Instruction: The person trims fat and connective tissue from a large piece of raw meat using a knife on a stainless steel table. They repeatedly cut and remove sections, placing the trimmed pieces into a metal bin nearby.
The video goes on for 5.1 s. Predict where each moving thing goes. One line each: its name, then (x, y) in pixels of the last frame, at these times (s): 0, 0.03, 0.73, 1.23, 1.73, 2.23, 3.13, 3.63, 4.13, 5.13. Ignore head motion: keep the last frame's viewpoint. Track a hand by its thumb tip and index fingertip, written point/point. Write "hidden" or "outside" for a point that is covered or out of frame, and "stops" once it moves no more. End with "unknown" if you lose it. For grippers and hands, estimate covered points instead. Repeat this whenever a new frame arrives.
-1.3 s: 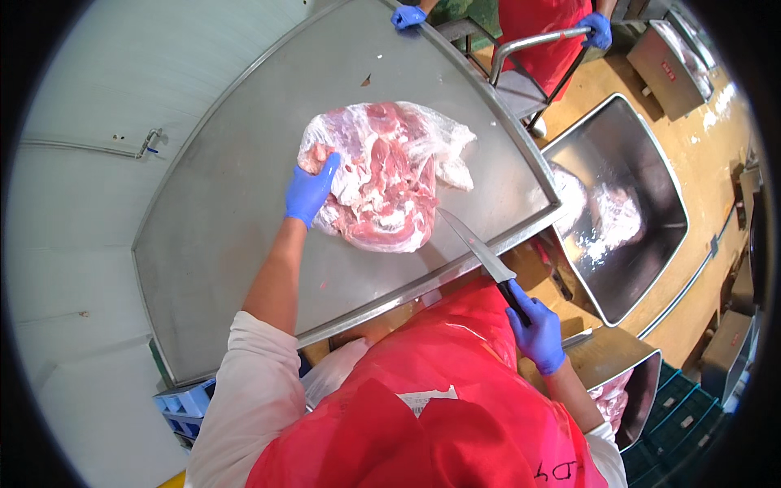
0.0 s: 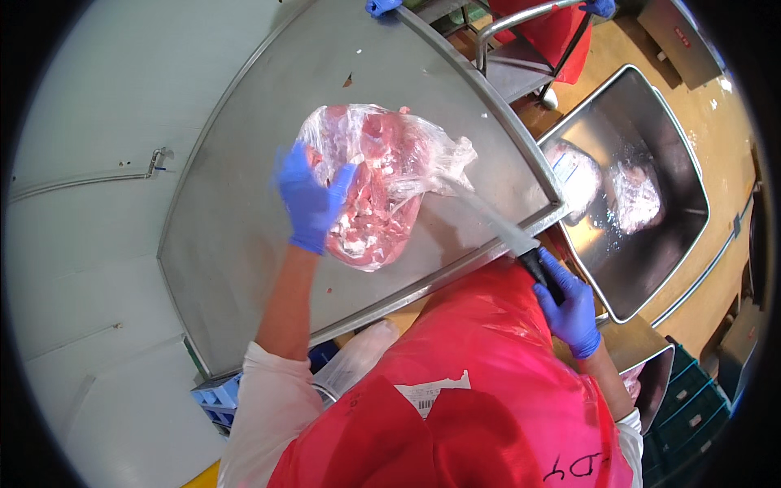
large raw meat piece in clear plastic wrap: (376, 181) (371, 180) (359, 168) (354, 179) (358, 176) (378, 156) (407, 150) (423, 149) (426, 154) (433, 178)
long knife with black handle: (517, 242) (522, 236) (529, 217) (510, 224) (511, 217) (489, 223) (535, 191) (539, 231) (530, 229) (296, 198)
left hand: (356, 171)/(319, 141) (376, 178)/(338, 143) (370, 202)/(375, 188) (389, 255)/(399, 237) (359, 225)/(366, 219) (439, 216)/(442, 210) (337, 185)/(346, 174) (349, 169)/(357, 158) (349, 158)/(356, 145) (375, 159)/(383, 151)
right hand: (538, 287)/(544, 251) (541, 284)/(548, 248) (550, 265)/(557, 231) (538, 272)/(542, 234) (548, 271)/(546, 233) (529, 277)/(528, 226) (579, 254)/(574, 209) (568, 296)/(571, 252) (580, 301)/(577, 250) (271, 223)/(284, 198)

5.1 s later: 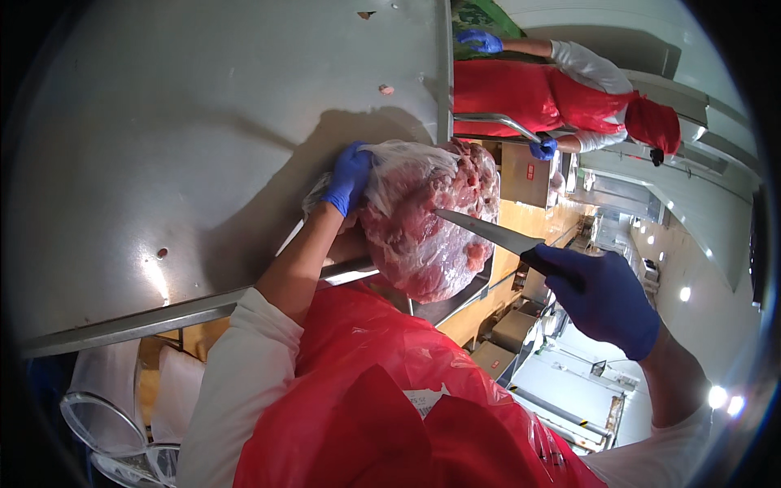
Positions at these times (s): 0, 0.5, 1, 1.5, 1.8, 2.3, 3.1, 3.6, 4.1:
long knife with black handle: (512, 242) (467, 261) (462, 279) (504, 275) (500, 268) (472, 273) (505, 281) (511, 264) (504, 250)
small red meat scrap: hidden hidden (329, 169) (304, 149) stops
left hand: (366, 150)/(376, 148) (362, 151)/(368, 155) (365, 166)/(365, 156) (361, 164)/(365, 154) (360, 164)/(366, 157) (358, 158)/(364, 155) (400, 167)/(392, 162) (415, 176)/(394, 172) (401, 176)/(402, 182)
right hand: (553, 282)/(541, 255) (476, 304)/(482, 275) (468, 326)/(477, 301) (534, 329)/(530, 293) (533, 316)/(524, 281) (482, 320)/(489, 286) (525, 335)/(528, 306) (546, 319)/(540, 283) (540, 297)/(531, 263)

